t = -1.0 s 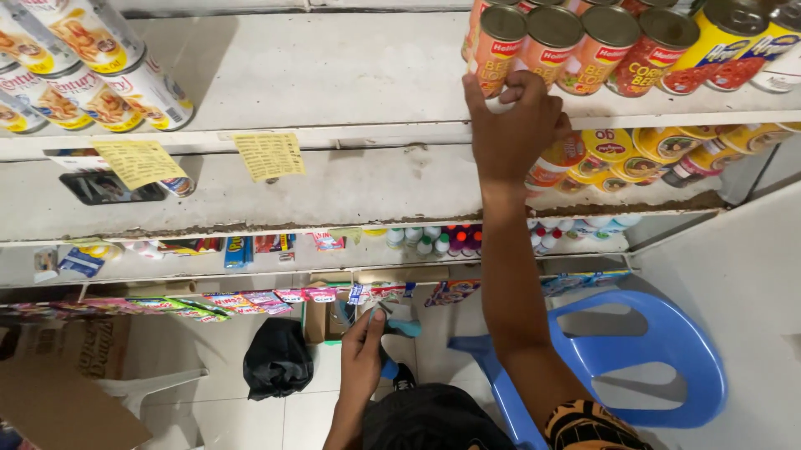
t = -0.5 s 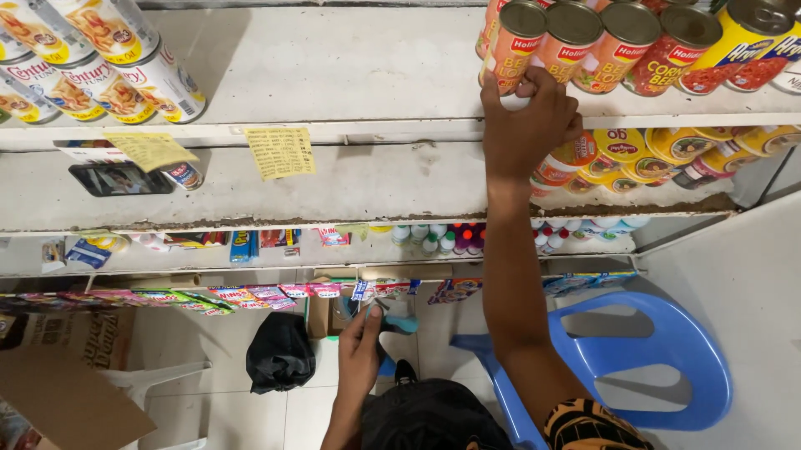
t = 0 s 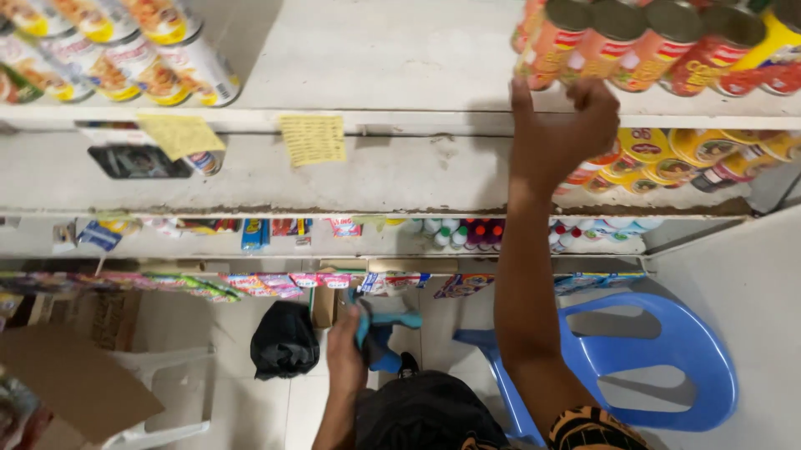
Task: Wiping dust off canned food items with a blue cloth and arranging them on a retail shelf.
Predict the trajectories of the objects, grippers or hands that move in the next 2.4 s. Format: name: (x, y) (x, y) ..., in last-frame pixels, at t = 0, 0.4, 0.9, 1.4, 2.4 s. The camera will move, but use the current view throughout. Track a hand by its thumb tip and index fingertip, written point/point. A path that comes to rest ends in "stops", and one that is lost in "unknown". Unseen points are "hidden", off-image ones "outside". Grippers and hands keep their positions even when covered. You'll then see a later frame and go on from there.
blue and grey cloth: (378, 333) (313, 345) (235, 413) outside outside
left hand: (352, 315)/(368, 311) (248, 351)/(271, 324) (211, 449)/(235, 405) outside outside
right hand: (522, 80)/(570, 95) (298, 293)/(314, 267) (229, 414)/(218, 381) outside outside

